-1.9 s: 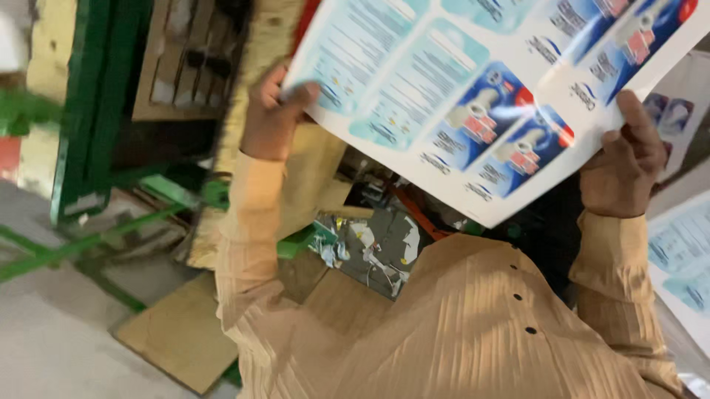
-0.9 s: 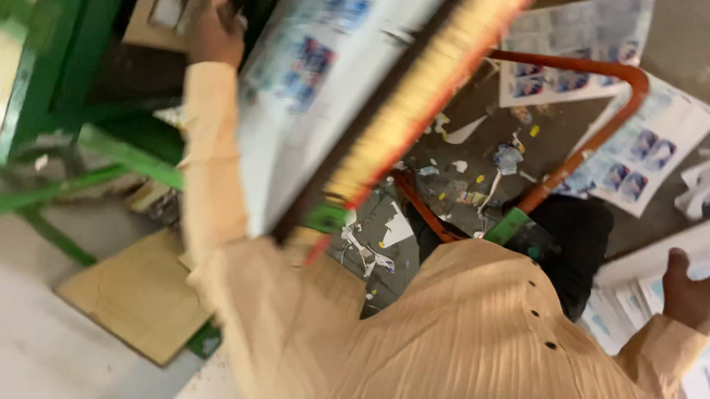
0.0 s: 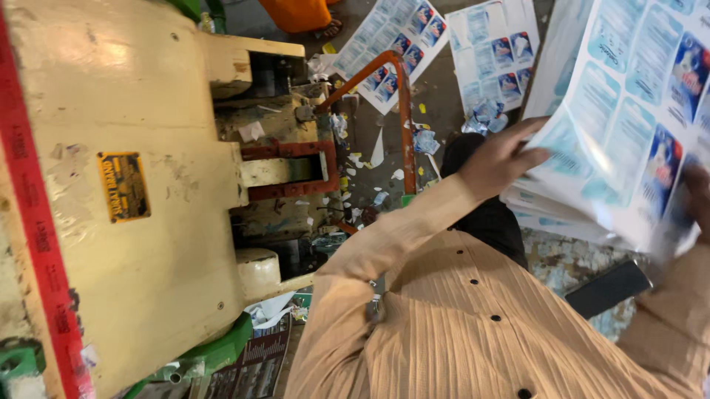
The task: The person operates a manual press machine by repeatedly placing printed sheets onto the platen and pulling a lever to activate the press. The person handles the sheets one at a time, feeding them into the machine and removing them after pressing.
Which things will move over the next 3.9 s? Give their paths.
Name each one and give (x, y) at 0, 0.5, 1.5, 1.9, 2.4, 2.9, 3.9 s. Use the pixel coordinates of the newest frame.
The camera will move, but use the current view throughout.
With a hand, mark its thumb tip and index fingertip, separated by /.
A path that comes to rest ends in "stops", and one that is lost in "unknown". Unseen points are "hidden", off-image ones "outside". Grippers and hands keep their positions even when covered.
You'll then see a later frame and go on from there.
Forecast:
printed label sheet: (632, 111) (251, 142) (152, 181) hidden hidden hidden hidden
printed label sheet: hidden (506, 179) (633, 148) (678, 137) (629, 130) (213, 144) (146, 154)
left hand: (542, 158)/(551, 125) (131, 232)/(107, 213) (92, 190)/(72, 183) (374, 183)/(383, 171) (495, 160)/(507, 133) (82, 226)/(73, 210) (83, 176)/(64, 165)
right hand: (665, 173)/(692, 145) (375, 116)/(360, 92) unknown

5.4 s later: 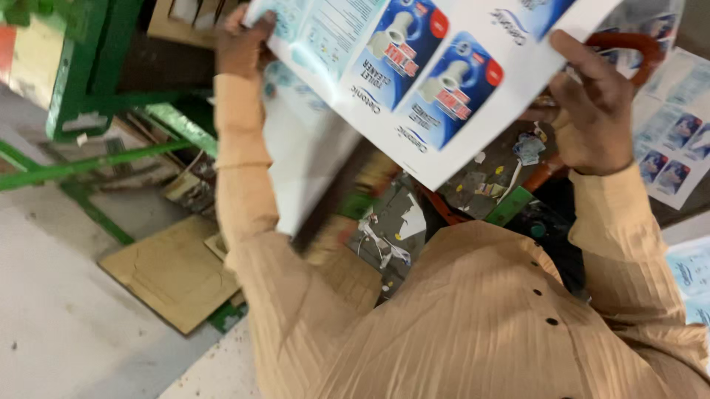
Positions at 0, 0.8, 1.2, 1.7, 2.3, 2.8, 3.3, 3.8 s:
printed label sheet: (444, 50) outside hidden hidden hidden hidden hidden hidden
printed label sheet: (690, 277) outside outside outside outside (455, 44) hidden hidden
left hand: (275, 18)/(272, 8) outside (560, 150)/(579, 141) (709, 250)/outside outside (326, 58)/(316, 55) outside (678, 253)/(674, 260)
right hand: (560, 85)/(560, 43) outside (686, 269)/outside outside (663, 73)/(683, 16) (644, 114)/(631, 82) (701, 280)/outside outside

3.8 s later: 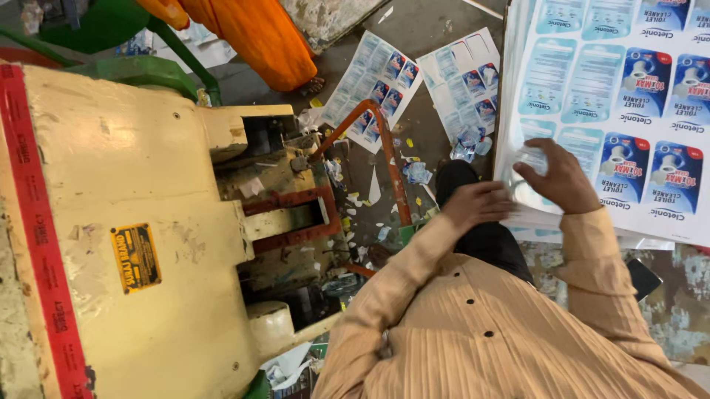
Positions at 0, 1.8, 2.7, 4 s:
printed label sheet: (616, 116) (225, 219) hidden hidden
printed label sheet: hidden hidden (591, 161) (224, 276)
left hand: (493, 190)/(505, 187) (193, 232)/(178, 228) (506, 186)/(512, 166) (159, 365)/(140, 372)

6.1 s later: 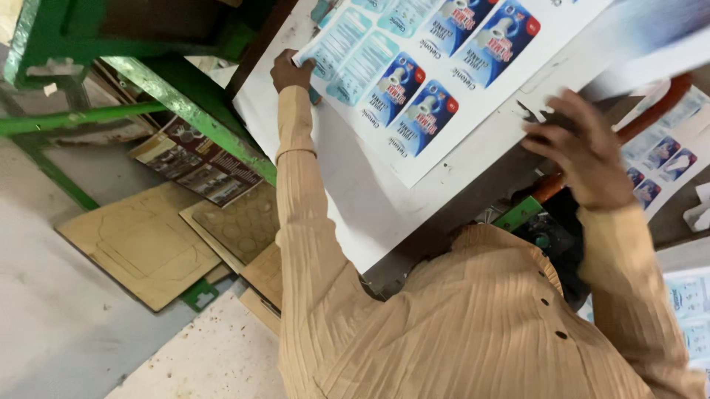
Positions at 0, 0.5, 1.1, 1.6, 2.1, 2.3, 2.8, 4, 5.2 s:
printed label sheet: (444, 55) (330, 13) hidden hidden hidden hidden hidden hidden hidden
printed label sheet: (688, 310) (688, 310) outside outside (450, 47) (442, 52) (369, 11) hidden hidden
printed label sheet: hidden hidden hidden (695, 317) (695, 317) (695, 317) (695, 317) outside outside
left hand: (316, 55)/(302, 50) outside (638, 291)/(631, 283) (573, 169)/(583, 161) outside (321, 57)/(308, 58) outside (548, 132)/(569, 79) outside

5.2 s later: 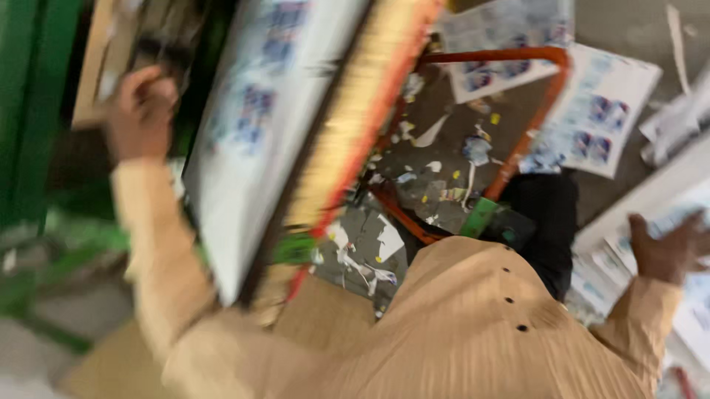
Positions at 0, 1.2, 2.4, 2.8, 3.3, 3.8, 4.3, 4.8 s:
printed label sheet: (688, 288) outside outside hidden hidden hidden hidden hidden
printed label sheet: hidden outside outside outside outside outside (371, 36) outside
left hand: (169, 79)/(152, 65) (481, 64)/(483, 28) outside (562, 155)/(575, 147) outside outside (217, 81)/(200, 79) outside

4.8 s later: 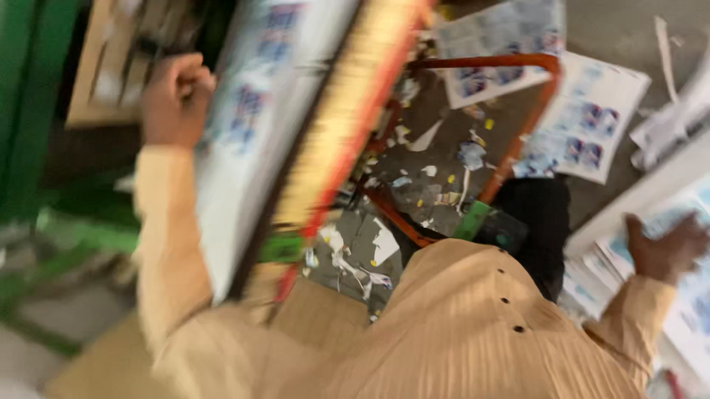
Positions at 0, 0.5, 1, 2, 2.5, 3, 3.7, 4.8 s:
printed label sheet: (682, 277) outside (649, 210) (330, 91) (205, 45) hidden hidden hidden
printed label sheet: hidden hidden (635, 282) (635, 282) (635, 282) (677, 250) (477, 84) (237, 87)
left hand: (209, 81)/(202, 64) (523, 212)/(534, 208) (491, 177)/(506, 164) (218, 127)/(206, 126) (170, 55)/(165, 34) (558, 242)/(566, 241) (329, 85)/(331, 69) (219, 76)/(208, 58)
right hand: (626, 215)/(691, 206) (583, 242)/(610, 228) (607, 289)/(641, 275) (460, 153)/(450, 121) (569, 227)/(627, 218) (601, 249)/(626, 233) (557, 133)/(566, 110) (593, 204)/(653, 190)

